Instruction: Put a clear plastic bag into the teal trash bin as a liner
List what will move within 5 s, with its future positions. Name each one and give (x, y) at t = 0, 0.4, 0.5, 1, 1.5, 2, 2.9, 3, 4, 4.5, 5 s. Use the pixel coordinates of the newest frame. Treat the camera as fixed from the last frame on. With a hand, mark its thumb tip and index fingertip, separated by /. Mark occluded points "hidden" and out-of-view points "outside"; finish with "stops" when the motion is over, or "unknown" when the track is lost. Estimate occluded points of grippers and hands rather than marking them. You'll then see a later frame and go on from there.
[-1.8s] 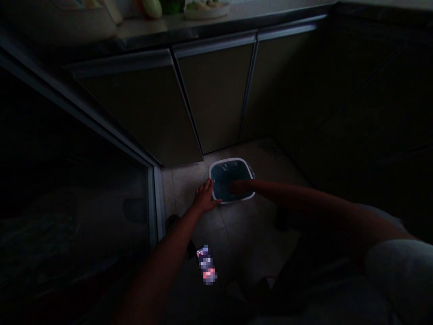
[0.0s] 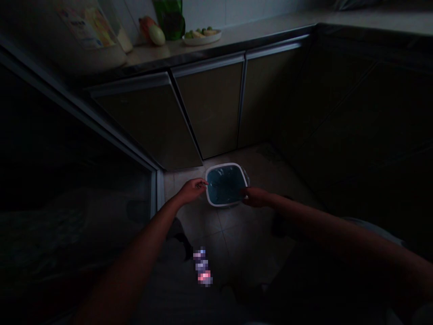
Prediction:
clear plastic bag: (226, 184) (226, 184) (226, 184) (226, 184) (226, 184) (226, 184) (224, 187) (225, 186) (224, 184) (234, 218) (241, 269)
white hinged bin rim: (227, 184) (227, 184) (227, 184) (221, 156) (219, 148) stops
left hand: (207, 188)/(209, 186) (213, 225)/(218, 219) (214, 229)/(220, 215) (210, 226)/(216, 207) (210, 227)/(216, 207) (209, 201)/(210, 197) (199, 203)/(202, 195) (199, 198)/(201, 192) (173, 180)/(174, 174) (123, 251)/(126, 232) (164, 222)/(175, 212)

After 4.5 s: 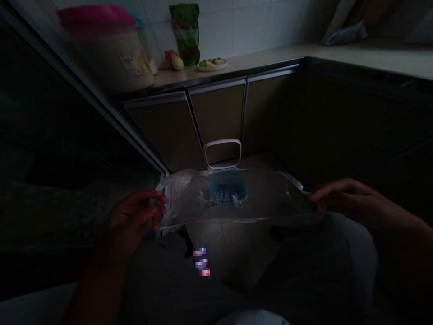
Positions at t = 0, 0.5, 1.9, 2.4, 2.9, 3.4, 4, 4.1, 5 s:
clear plastic bag: (231, 196) (237, 245) (231, 223) stops
white hinged bin rim: (223, 154) (223, 154) (223, 154) (223, 154) (225, 167) (227, 180) (228, 185) stops
left hand: (157, 207)/(159, 196) (179, 201)/(186, 196) (206, 201)/(206, 193) (213, 211)/(215, 204) (216, 212)/(217, 204) (216, 214)/(219, 207) (219, 200)/(213, 206) (217, 202)/(212, 207) (190, 152)/(196, 174)

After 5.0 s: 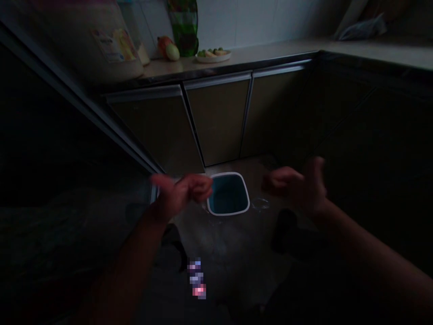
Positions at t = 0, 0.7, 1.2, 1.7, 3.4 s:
white hinged bin rim: (227, 194) (227, 194) (228, 192) (228, 191) (222, 158)
left hand: (182, 166)/(190, 191) (202, 170)/(195, 181) (208, 210)/(208, 207) (208, 212)/(208, 205) unknown
right hand: (299, 158)/(281, 183) (260, 159)/(264, 173) unknown

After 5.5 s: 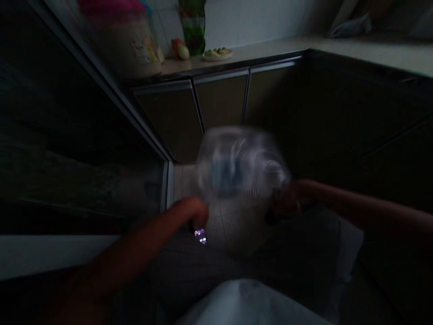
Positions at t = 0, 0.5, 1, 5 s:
clear plastic bag: hidden (233, 200) (229, 171) (224, 173)

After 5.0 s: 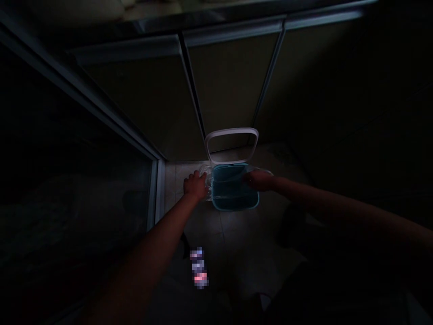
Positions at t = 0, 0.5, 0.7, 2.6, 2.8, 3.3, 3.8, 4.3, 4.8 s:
left hand: (208, 187)/(205, 173) (206, 175)/(209, 166) (209, 173)/(213, 171) (201, 179)/(193, 173) (210, 187)/(209, 184) (208, 200)/(210, 200) (208, 212)/(210, 211) (211, 208)/(211, 208) (199, 148)/(194, 141)
right hand: (246, 183)/(242, 183) (259, 176)/(258, 164) (251, 176)/(243, 166) (268, 180)/(268, 174) (260, 187)/(256, 180) (263, 196)/(261, 195) (265, 204)/(261, 204) (267, 199)/(260, 196) (261, 151)/(265, 138)

